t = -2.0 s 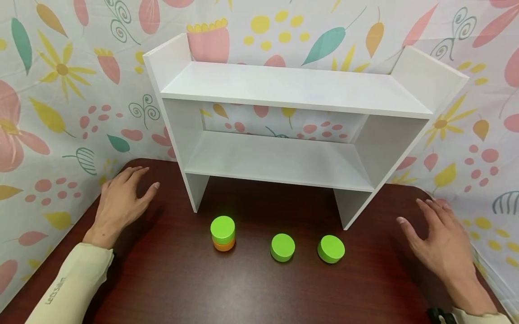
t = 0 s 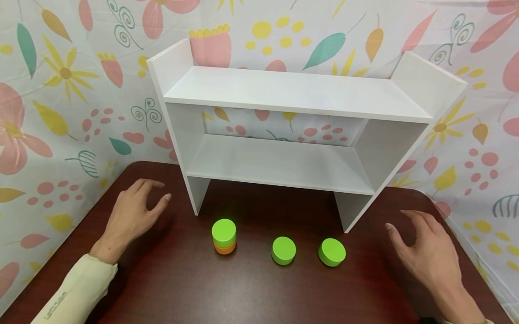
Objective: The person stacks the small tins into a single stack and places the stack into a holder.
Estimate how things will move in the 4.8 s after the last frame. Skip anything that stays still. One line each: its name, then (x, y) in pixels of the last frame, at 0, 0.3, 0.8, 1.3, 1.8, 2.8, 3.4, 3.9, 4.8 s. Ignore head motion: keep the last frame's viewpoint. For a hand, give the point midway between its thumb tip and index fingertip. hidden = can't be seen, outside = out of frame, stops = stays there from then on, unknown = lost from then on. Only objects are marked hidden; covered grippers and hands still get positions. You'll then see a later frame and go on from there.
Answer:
left hand: (174, 191) (175, 194) (178, 200) (186, 205) (189, 207) (196, 212) (201, 215) (209, 223) (223, 232)
right hand: (404, 219) (403, 221) (402, 227) (395, 231) (391, 231) (380, 234) (369, 237) (359, 242) (343, 250)

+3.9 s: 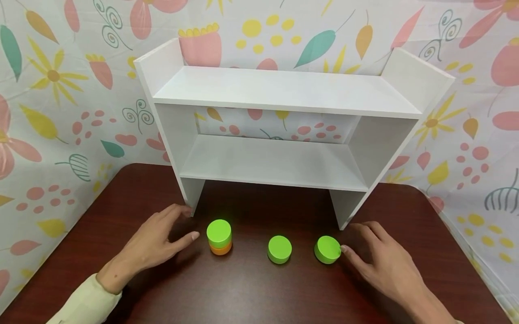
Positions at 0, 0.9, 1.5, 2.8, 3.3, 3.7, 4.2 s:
left hand: (204, 223) (218, 232) (226, 234) (239, 235) stops
right hand: (353, 239) (338, 247) (337, 249) (326, 249) (325, 247) stops

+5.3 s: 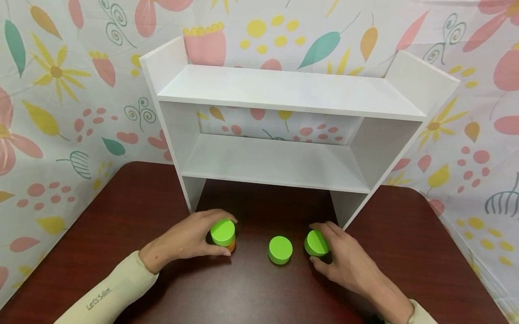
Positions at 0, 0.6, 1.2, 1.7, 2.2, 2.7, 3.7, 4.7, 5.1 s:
small round green tin: (317, 243) (308, 238) (302, 236) (298, 235) (296, 234) (291, 232) (283, 232) (272, 230) (268, 230)
right hand: (320, 242) (312, 236) (305, 235) (301, 234) (298, 232) (293, 232) (285, 233) (275, 231) (270, 231)

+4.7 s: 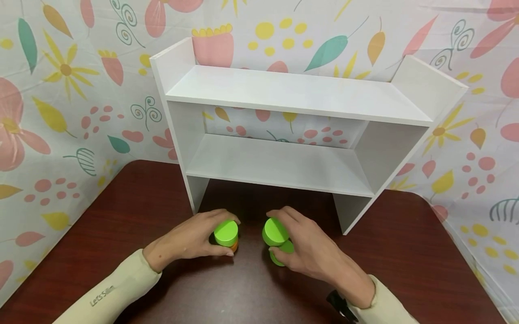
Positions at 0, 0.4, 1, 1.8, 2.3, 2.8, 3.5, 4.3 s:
small round green tin: (276, 231) (272, 231) (269, 231) (261, 230) (254, 230) (250, 229) (241, 229) (233, 230)
right hand: (278, 232) (274, 232) (270, 232) (261, 232) (255, 232) (250, 231) (242, 234) (235, 235)

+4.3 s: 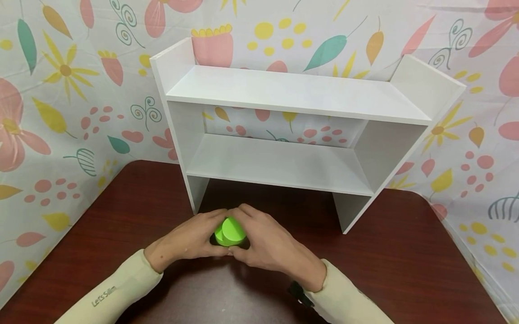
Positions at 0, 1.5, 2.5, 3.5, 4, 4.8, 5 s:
small round green tin: (234, 229) (229, 228) (226, 226) stops
left hand: (245, 235) (242, 237) (242, 239) (242, 245) stops
right hand: (236, 234) (231, 231) (229, 229) stops

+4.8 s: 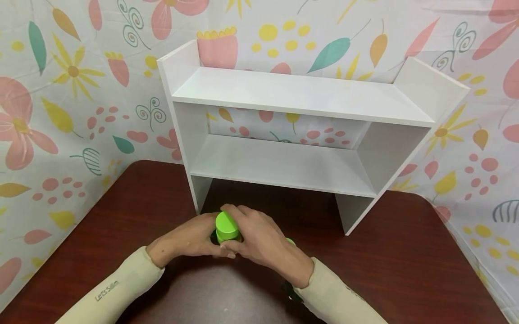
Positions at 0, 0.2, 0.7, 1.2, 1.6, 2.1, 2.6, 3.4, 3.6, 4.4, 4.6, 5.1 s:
right hand: (229, 228) (229, 228) (230, 226) (231, 226) (231, 227) (231, 227) (236, 223) (247, 225) (250, 226) (255, 229) stops

